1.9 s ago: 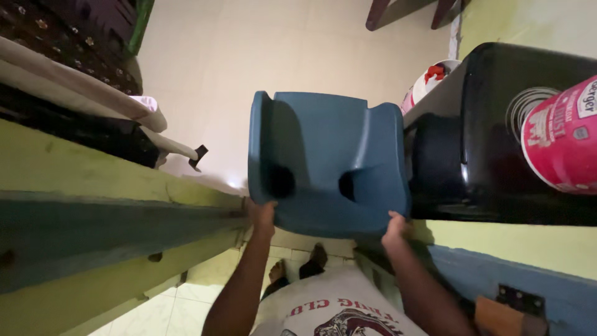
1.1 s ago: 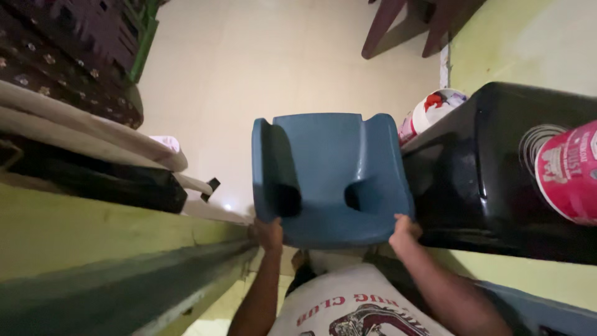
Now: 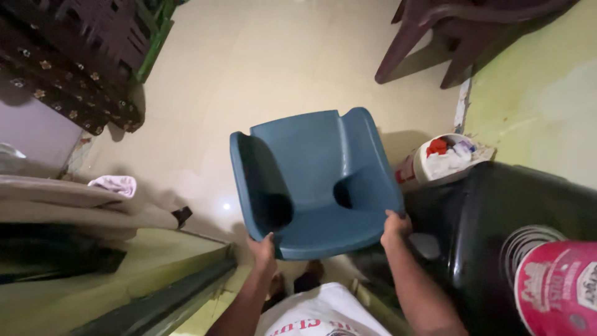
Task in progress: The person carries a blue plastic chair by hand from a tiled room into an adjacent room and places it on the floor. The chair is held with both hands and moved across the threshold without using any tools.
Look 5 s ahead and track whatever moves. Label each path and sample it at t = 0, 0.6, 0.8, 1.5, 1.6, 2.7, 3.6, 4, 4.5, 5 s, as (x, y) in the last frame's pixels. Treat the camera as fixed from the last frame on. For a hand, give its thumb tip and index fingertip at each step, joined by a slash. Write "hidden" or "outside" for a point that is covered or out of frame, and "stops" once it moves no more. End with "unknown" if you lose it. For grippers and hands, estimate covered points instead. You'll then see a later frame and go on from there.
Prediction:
blue plastic chair: (312, 184) (314, 165) (308, 164) (297, 150) (297, 145) (303, 122) (283, 113) (293, 106) (306, 85) (291, 88)
left hand: (272, 229)/(252, 225) (270, 202)/(247, 199) (266, 203)/(242, 200) (264, 203)/(246, 203) (267, 200)/(246, 203) (260, 164)/(241, 164) (264, 169)/(242, 178) (271, 161)/(249, 170) (272, 131)/(251, 134) (256, 132)/(237, 137)
right hand: (389, 209)/(395, 208) (382, 199)/(389, 199) (377, 199)/(385, 202) (374, 166)/(384, 165) (373, 160)/(383, 157) (373, 151)/(377, 153) (362, 113)/(368, 114) (365, 109)/(370, 109) (379, 104)/(381, 105) (361, 100)/(366, 101)

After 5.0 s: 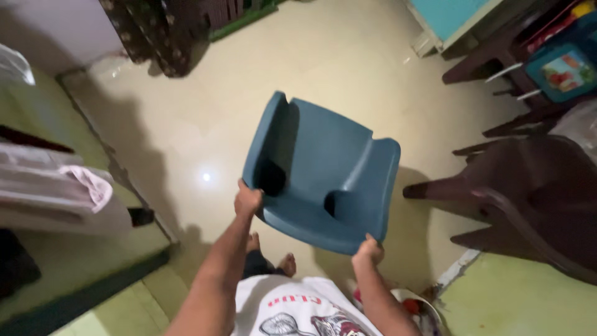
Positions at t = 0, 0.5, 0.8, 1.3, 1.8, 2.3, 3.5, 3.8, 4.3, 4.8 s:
blue plastic chair: (319, 174) (305, 163) (300, 155) (309, 148) (321, 136) (314, 130) (292, 114) (296, 110) (310, 96) (301, 92)
left hand: (260, 190)/(241, 179) (250, 192)/(229, 185) (252, 198)/(230, 195) (263, 191)/(239, 191) (273, 178)/(250, 174) (261, 166)/(241, 162) (270, 172)/(247, 177) (269, 168)/(248, 173) (275, 143)/(252, 145) (259, 136)/(237, 137)
right hand: (369, 231)/(372, 232) (369, 211)/(375, 214) (371, 188)/(379, 191) (375, 174)/(383, 175) (386, 173)/(391, 174) (376, 171)/(381, 172) (370, 122)/(376, 120) (370, 119)/(376, 117) (377, 118)/(382, 117) (368, 117)/(373, 116)

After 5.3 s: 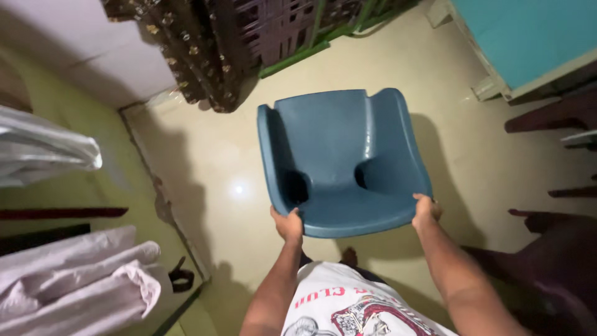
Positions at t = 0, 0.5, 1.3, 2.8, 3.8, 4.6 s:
blue plastic chair: (336, 162) (323, 147) (341, 135) (347, 108) (337, 96) (380, 83)
left hand: (296, 209)/(271, 206) (292, 211)/(269, 211) (300, 195)/(278, 191) (297, 138)/(278, 123) (299, 139)/(282, 117) (311, 93)/(313, 87)
right hand: (414, 193)/(421, 193) (408, 169)/(415, 169) (418, 157)/(421, 157) (420, 162)/(428, 149) (401, 133)/(399, 121) (402, 145)/(401, 146)

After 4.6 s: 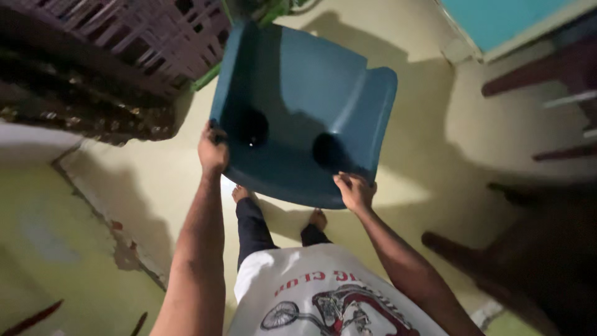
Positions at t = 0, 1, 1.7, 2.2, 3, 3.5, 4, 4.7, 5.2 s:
blue plastic chair: (300, 114) (275, 101) (285, 102) (313, 100) (309, 83) (313, 80) (319, 78) (371, 105) (376, 98)
left hand: (221, 144)/(224, 135) (207, 119)/(210, 115) (207, 119)/(208, 119) (230, 89)/(230, 88) (241, 77)/(243, 78) (242, 76)/(243, 78) (250, 64)/(250, 63) (329, 41)/(326, 40) (351, 31)/(348, 33)
right hand: (336, 180)/(338, 178) (327, 149)/(327, 152) (328, 152)/(330, 152) (336, 165)/(338, 165) (341, 163)/(345, 163) (342, 168)/(351, 160) (344, 168)/(350, 163) (325, 180)/(330, 181) (319, 165)/(326, 166)

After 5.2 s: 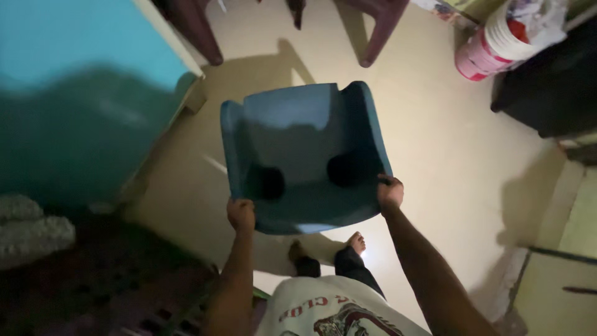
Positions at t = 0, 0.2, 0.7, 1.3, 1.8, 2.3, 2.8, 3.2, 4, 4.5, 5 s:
blue plastic chair: (302, 157) (301, 157) (299, 151) (326, 147) (358, 140) (367, 135) (368, 129) (379, 123) (384, 129) (402, 140) (428, 155)
left hand: (249, 203)/(251, 205) (249, 203)/(251, 207) (246, 199)/(250, 199) (265, 176)/(267, 179) (285, 134)/(286, 135) (303, 95)/(304, 95) (311, 77)/(314, 78) (320, 81)/(312, 54) (322, 112)/(312, 105) (348, 101)/(339, 95) (386, 99)/(384, 87)
right hand: (383, 183)/(380, 177) (381, 183)/(379, 176) (378, 178)/(374, 171) (398, 188)/(395, 181) (386, 219)/(394, 215) (356, 217)/(367, 218) (339, 205)/(352, 206) (354, 203)/(367, 203) (383, 196)/(387, 192) (368, 212)/(386, 200) (362, 207)/(386, 205)

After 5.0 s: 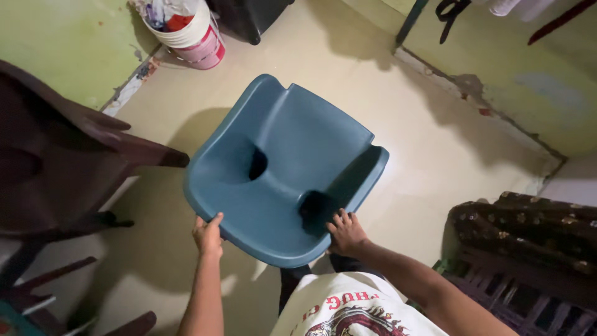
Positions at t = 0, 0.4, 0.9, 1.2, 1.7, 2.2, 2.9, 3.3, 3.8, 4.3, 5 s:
blue plastic chair: (287, 174) (285, 165) (304, 145) (310, 143) (310, 143) (310, 145) (312, 149) (314, 146) (338, 133) (341, 135) (357, 140)
left hand: (221, 214)/(208, 208) (221, 195)/(206, 185) (240, 148)/(227, 132) (243, 152)/(238, 137) (250, 189)/(249, 177) (251, 180)/(249, 176) (256, 169)/(246, 167) (257, 168)/(240, 164) (283, 148)/(271, 143) (289, 141)/(280, 137) (307, 133)/(298, 126)
right hand: (328, 254)/(330, 223) (316, 250)/(323, 221) (298, 236)/(318, 215) (298, 229)/(318, 207) (339, 205)/(345, 191) (369, 184)/(379, 166) (395, 173)/(408, 152) (414, 175)/(429, 156) (417, 170)/(433, 150) (419, 178)/(434, 159) (408, 187)/(423, 167)

